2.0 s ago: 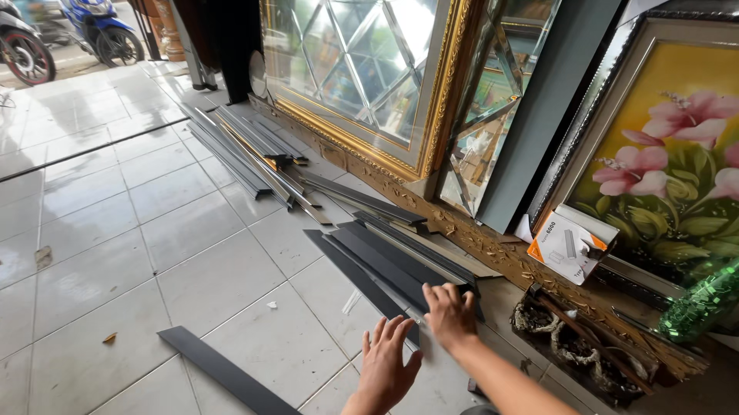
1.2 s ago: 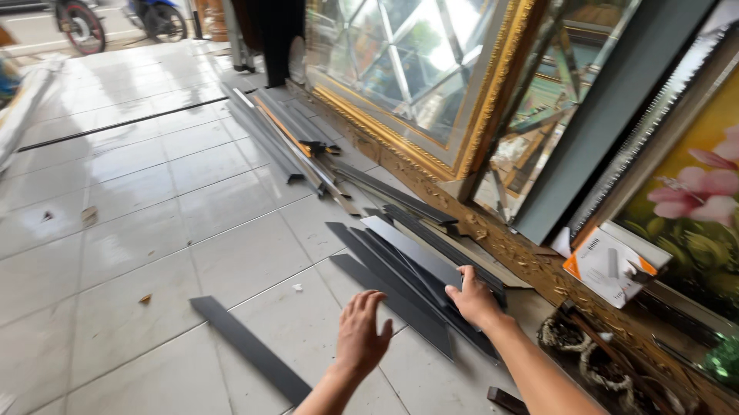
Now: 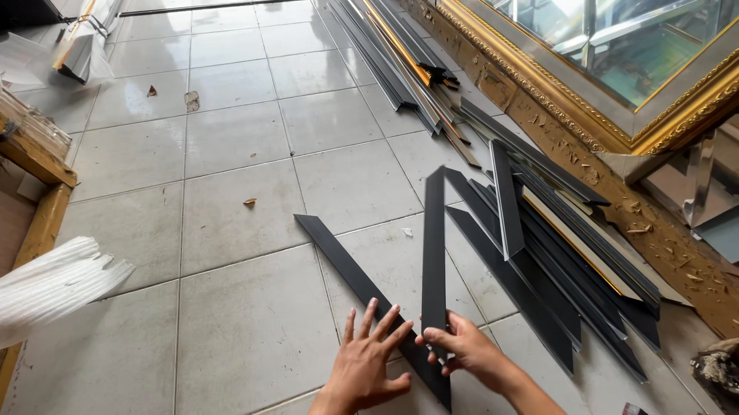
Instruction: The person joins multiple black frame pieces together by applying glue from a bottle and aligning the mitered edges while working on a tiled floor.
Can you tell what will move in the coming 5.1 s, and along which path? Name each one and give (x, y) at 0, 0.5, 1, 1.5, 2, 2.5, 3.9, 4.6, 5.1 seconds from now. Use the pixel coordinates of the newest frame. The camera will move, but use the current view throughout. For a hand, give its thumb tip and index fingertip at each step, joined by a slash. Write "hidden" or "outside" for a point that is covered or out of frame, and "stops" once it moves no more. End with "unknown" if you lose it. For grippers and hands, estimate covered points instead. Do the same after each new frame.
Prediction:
long black mitered frame piece: (365, 293) (293, 344) (274, 350) (290, 341) (288, 342) (282, 339) (281, 330) (274, 336) (272, 338)
shorter black mitered frame piece: (434, 263) (407, 261) (401, 260) (317, 309) (340, 292) (394, 261) stops
left hand: (409, 379)/(414, 322) (380, 355)/(364, 329) (384, 361)/(381, 336) (379, 386)/(382, 308) (386, 375)/(386, 336) (386, 360)/(384, 333) (387, 343)/(381, 319) (405, 348)/(397, 344) (406, 351)/(391, 356)
right hand: (423, 329)/(426, 329) (436, 313)/(437, 303) (399, 359)/(407, 327) (398, 340)/(393, 317) (402, 340)/(399, 316) (424, 320)/(429, 323) (416, 357)/(410, 332) (430, 359)/(399, 339) (431, 359)/(401, 344)

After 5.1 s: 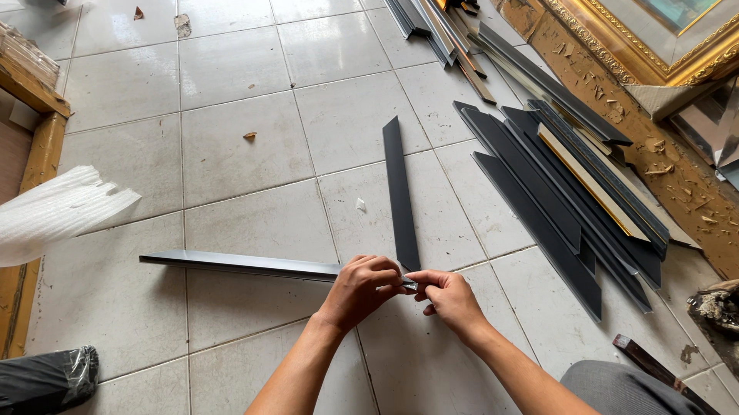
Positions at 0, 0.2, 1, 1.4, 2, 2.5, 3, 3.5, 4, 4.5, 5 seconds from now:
shorter black mitered frame piece: (401, 193) (401, 193) (401, 193) (401, 193) (385, 205) (384, 206) (388, 210) (383, 210) (404, 201) stops
left hand: (407, 285)/(393, 288) (395, 281)/(390, 287) (357, 268)/(351, 273) (373, 252)/(358, 246) (393, 260)/(377, 236) (393, 263)/(386, 234) (405, 263)/(396, 253) (389, 252)/(378, 257) (384, 272)/(369, 268) (383, 291)/(375, 268) (380, 291)/(375, 257)
right hand: (432, 293)/(402, 279) (428, 297)/(404, 279) (399, 294)/(411, 296) (409, 285)/(422, 253) (409, 273)/(408, 261) (409, 272)/(411, 257) (402, 257)/(416, 233) (397, 278)/(399, 269) (401, 273)/(415, 259) (404, 272)/(409, 267) (404, 277)/(409, 268)

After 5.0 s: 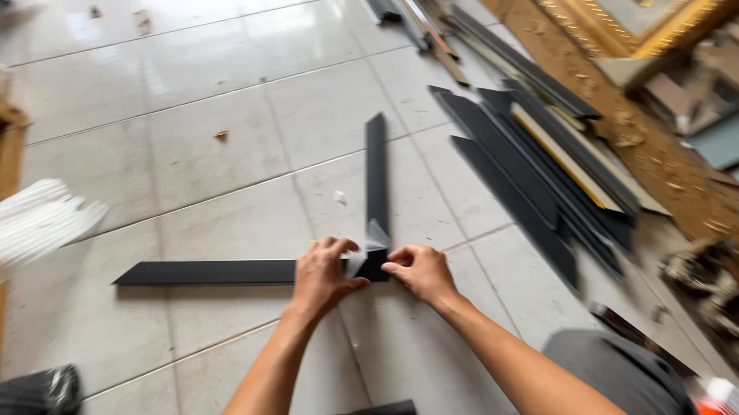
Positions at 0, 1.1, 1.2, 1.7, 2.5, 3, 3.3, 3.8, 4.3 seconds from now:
shorter black mitered frame piece: (376, 194) (408, 173) stops
small white glue bottle: hidden outside outside outside outside (736, 375) outside outside outside
left hand: (363, 283)/(356, 250) outside/(720, 362) outside/(722, 355) outside outside outside outside outside outside
right hand: (386, 268)/(391, 258) outside outside outside (727, 399)/(722, 394) outside outside outside outside

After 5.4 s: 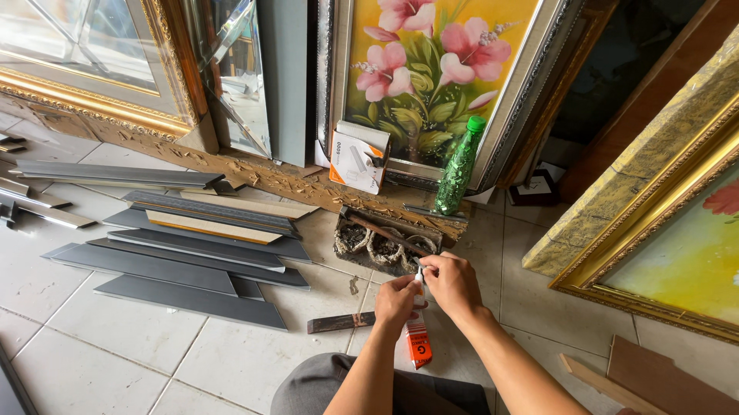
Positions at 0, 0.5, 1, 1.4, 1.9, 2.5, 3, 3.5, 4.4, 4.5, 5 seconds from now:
shorter black mitered frame piece: (10, 390) (10, 390) (10, 390) (10, 390) (10, 390) (10, 390) (10, 390) (10, 390) (10, 390) (10, 390) outside
small white glue bottle: (418, 287) (419, 287) (421, 288) (421, 289) (417, 284) outside outside outside outside outside outside
thin metal cutter blade: (421, 266) (423, 266) (424, 269) (424, 269) (433, 295) hidden hidden outside outside outside outside
left hand: (422, 283)/(420, 278) (422, 283)/(422, 280) (424, 286)/(424, 283) (423, 284)/(422, 280) (417, 279)/(423, 279) outside outside outside outside outside outside
right hand: (427, 269)/(419, 265) (431, 268)/(423, 264) (429, 270)/(422, 267) (428, 271)/(420, 267) (440, 299)/(435, 289) (208, 401)/(196, 403) outside outside outside outside outside

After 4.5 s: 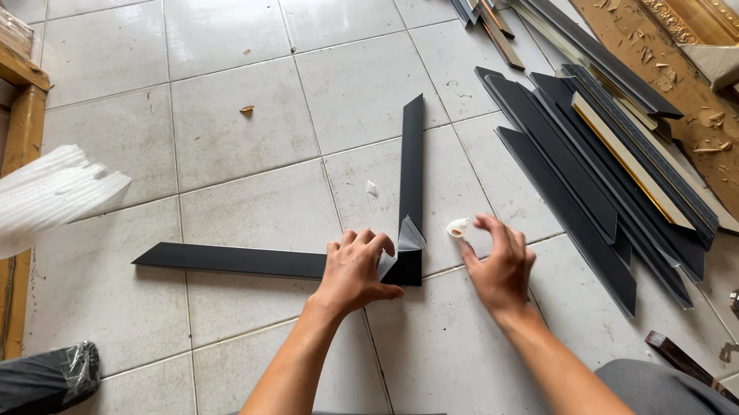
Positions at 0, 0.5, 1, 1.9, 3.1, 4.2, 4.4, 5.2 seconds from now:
left hand: (400, 295)/(389, 255) (401, 267)/(413, 250) (392, 248)/(396, 243) (402, 289)/(381, 265) (404, 292)/(392, 261) (405, 290)/(392, 264) (407, 291)/(391, 263) (408, 293)/(424, 257)
right hand: (461, 241)/(477, 220) (410, 305)/(412, 261) (462, 255)/(471, 299) (420, 263)/(433, 286) (419, 262)/(430, 286) (418, 263)/(431, 287) (418, 263)/(430, 286) (425, 275)/(429, 293)

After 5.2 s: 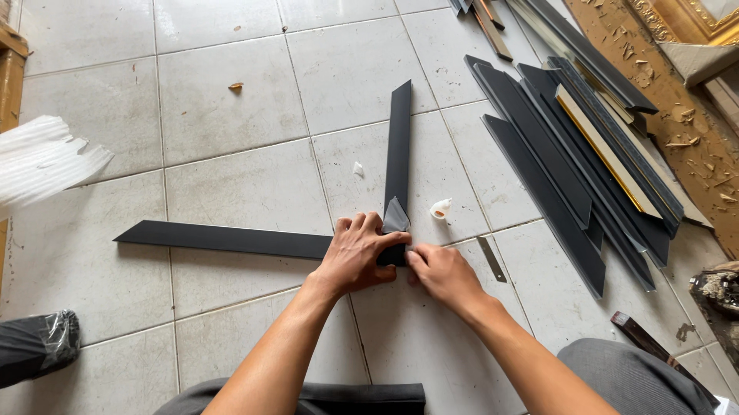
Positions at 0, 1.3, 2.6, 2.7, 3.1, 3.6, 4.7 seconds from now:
small white glue bottle: (440, 210) (440, 210) (430, 284) stops
right hand: (408, 254)/(411, 272) (447, 231)/(467, 197) (426, 289)/(433, 290) (425, 290)/(431, 289) (425, 289)/(430, 289) stops

